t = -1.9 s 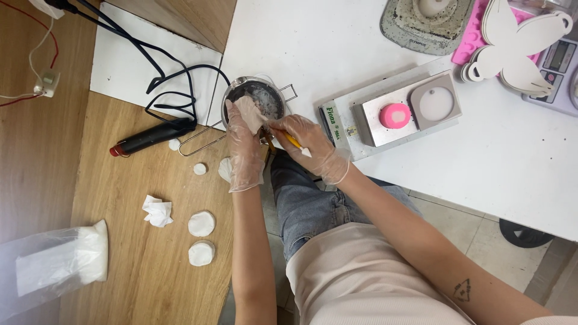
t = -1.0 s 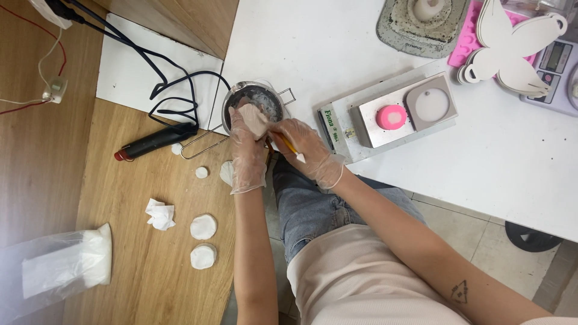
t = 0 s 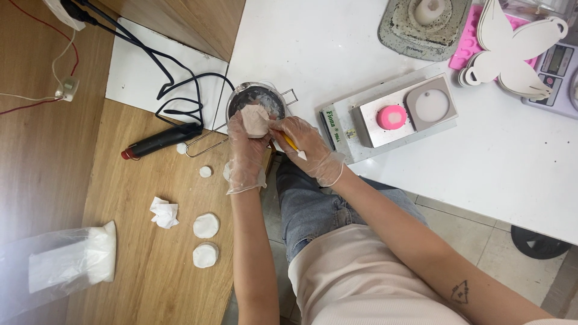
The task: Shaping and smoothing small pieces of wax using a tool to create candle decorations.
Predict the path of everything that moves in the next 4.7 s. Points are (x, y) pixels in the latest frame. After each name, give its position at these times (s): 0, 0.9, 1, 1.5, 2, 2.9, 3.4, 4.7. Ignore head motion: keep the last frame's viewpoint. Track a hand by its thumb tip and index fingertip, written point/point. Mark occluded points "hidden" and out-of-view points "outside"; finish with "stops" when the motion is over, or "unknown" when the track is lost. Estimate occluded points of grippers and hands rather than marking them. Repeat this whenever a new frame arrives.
left hand: (234, 112)/(254, 105) (231, 112)/(251, 96) (232, 111)/(251, 95) (237, 112)/(253, 96) (236, 110)/(252, 93) (238, 108)/(259, 107) (239, 108)/(259, 104) (234, 110)/(250, 103)
right hand: (276, 135)/(270, 123) (267, 142)/(265, 133) (267, 143)/(265, 134) (272, 141)/(270, 132) (271, 145)/(270, 135) (276, 133)/(272, 123) (276, 127)/(275, 118) (273, 131)/(270, 123)

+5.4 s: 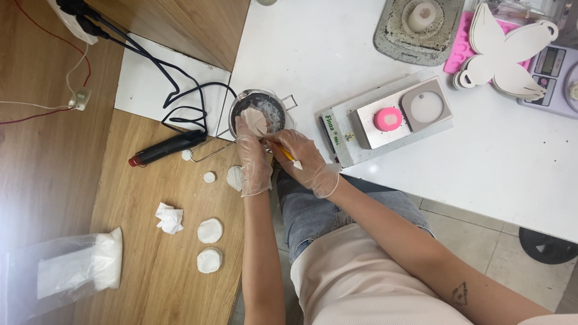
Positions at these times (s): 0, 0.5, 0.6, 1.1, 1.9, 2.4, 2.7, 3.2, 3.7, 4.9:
yellow sculpting tool with white tips: (284, 153) (282, 156) (284, 154) (292, 143) (286, 151) (286, 145) (286, 146) stops
left hand: (241, 121)/(253, 116) (243, 124)/(245, 113) (239, 122)/(247, 113) (240, 122)/(253, 112) (233, 120)/(263, 110) (239, 121)/(259, 113) (234, 120)/(258, 112) (234, 125)/(253, 117) stops
right hand: (271, 147)/(267, 139) (274, 149)/(267, 138) (273, 149)/(266, 138) (279, 138)/(276, 127) (270, 145)/(269, 135) (270, 139)/(267, 127) (271, 139)/(268, 131) stops

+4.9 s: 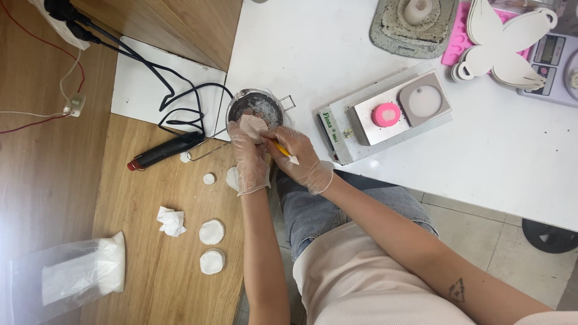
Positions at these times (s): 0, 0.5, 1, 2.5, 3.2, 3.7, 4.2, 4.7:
round white wax piece: (254, 127) (256, 129) (255, 126) (249, 126) (244, 124) (242, 123) (243, 122) (245, 119)
yellow sculpting tool with white tips: (282, 149) (284, 142) (284, 150) (288, 146) (287, 149) (296, 141) (290, 150) (287, 150)
left hand: (233, 123)/(251, 116) (234, 124)/(252, 118) (232, 123)/(254, 117) (226, 125)/(246, 113) (215, 124)/(242, 108) (206, 123)/(237, 102) (216, 119)/(237, 99) (219, 116)/(234, 97)
right hand: (267, 142)/(264, 134) (271, 137)/(269, 130) (269, 141)/(268, 132) (274, 135)/(271, 128) (274, 143)/(273, 136) (278, 137)/(277, 131) (272, 142)/(271, 138) (271, 142)/(267, 137)

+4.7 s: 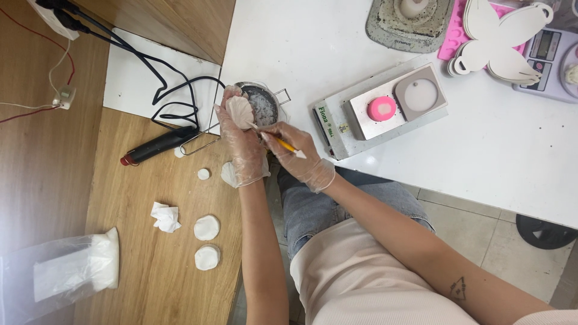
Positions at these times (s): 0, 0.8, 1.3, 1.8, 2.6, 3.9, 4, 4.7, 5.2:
round white wax piece: (240, 112) (241, 114) (240, 114) (242, 116) (248, 120) (251, 121) (249, 117) stops
yellow sculpting tool with white tips: (284, 144) (290, 135) (281, 141) (283, 142) (283, 137) (284, 134) (278, 136) (296, 129) (283, 130)
left hand: (213, 109)/(229, 89) (219, 108)/(232, 90) (217, 110)/(233, 91) (218, 110)/(234, 93) (220, 116)/(247, 98) (221, 109)/(260, 100) (223, 107)/(258, 98) (222, 105)/(252, 96) (221, 107)/(247, 93)
right hand: (267, 136)/(263, 130) (269, 129)/(266, 125) (261, 133)/(259, 127) (270, 129)/(268, 125) (263, 132)/(261, 127) (266, 124)/(268, 119) (263, 126)/(263, 120) (275, 120)/(271, 114) (265, 122)/(264, 115)

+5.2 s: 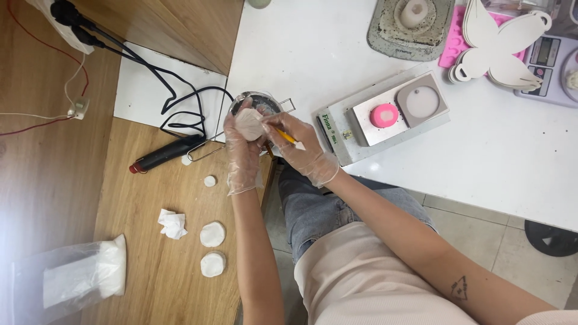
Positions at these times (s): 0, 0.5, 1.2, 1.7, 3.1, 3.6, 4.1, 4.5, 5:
yellow sculpting tool with white tips: (285, 135) (297, 128) (298, 128) (296, 128) (287, 141) (305, 124) (298, 130) (296, 130) (305, 130)
left hand: (226, 113)/(251, 100) (234, 119)/(246, 101) (237, 121)/(245, 110) (249, 122)/(245, 113) (233, 114)/(239, 120) (229, 119)/(246, 116) (238, 131)/(248, 129) (238, 129)/(249, 126) (240, 125)/(251, 128)
right hand: (268, 127)/(267, 121) (276, 119)/(274, 125) (274, 121)/(271, 122) (275, 122)/(273, 122) (266, 136)/(264, 129) (281, 112)/(276, 110) (274, 122)/(270, 118) (274, 123)/(271, 121) (281, 124)/(277, 123)

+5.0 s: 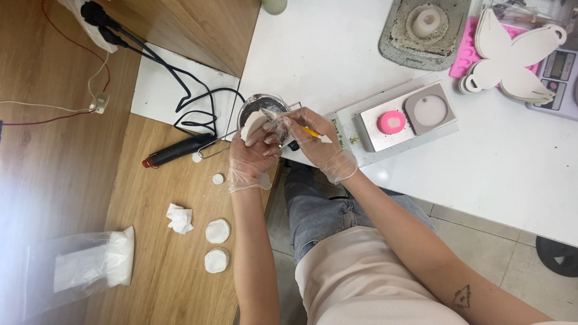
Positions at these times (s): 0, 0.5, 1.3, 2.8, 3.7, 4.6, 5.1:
round white wax piece: (254, 126) (265, 122) (260, 128) stops
yellow sculpting tool with white tips: (310, 131) (311, 130) (293, 148) (293, 146) (292, 154) (296, 149) (305, 139)
left hand: (247, 125)/(257, 128) (250, 119)/(267, 123) (256, 135)/(255, 124) (258, 140)/(253, 131) (257, 135)/(250, 133) (255, 145)/(252, 133) (250, 144)/(248, 129)
right hand: (286, 125)/(283, 124) (291, 125)/(286, 124) (273, 140)/(272, 132) (277, 141)/(275, 132) (276, 147)/(272, 138) (275, 145)/(273, 138) (282, 136)/(279, 133)

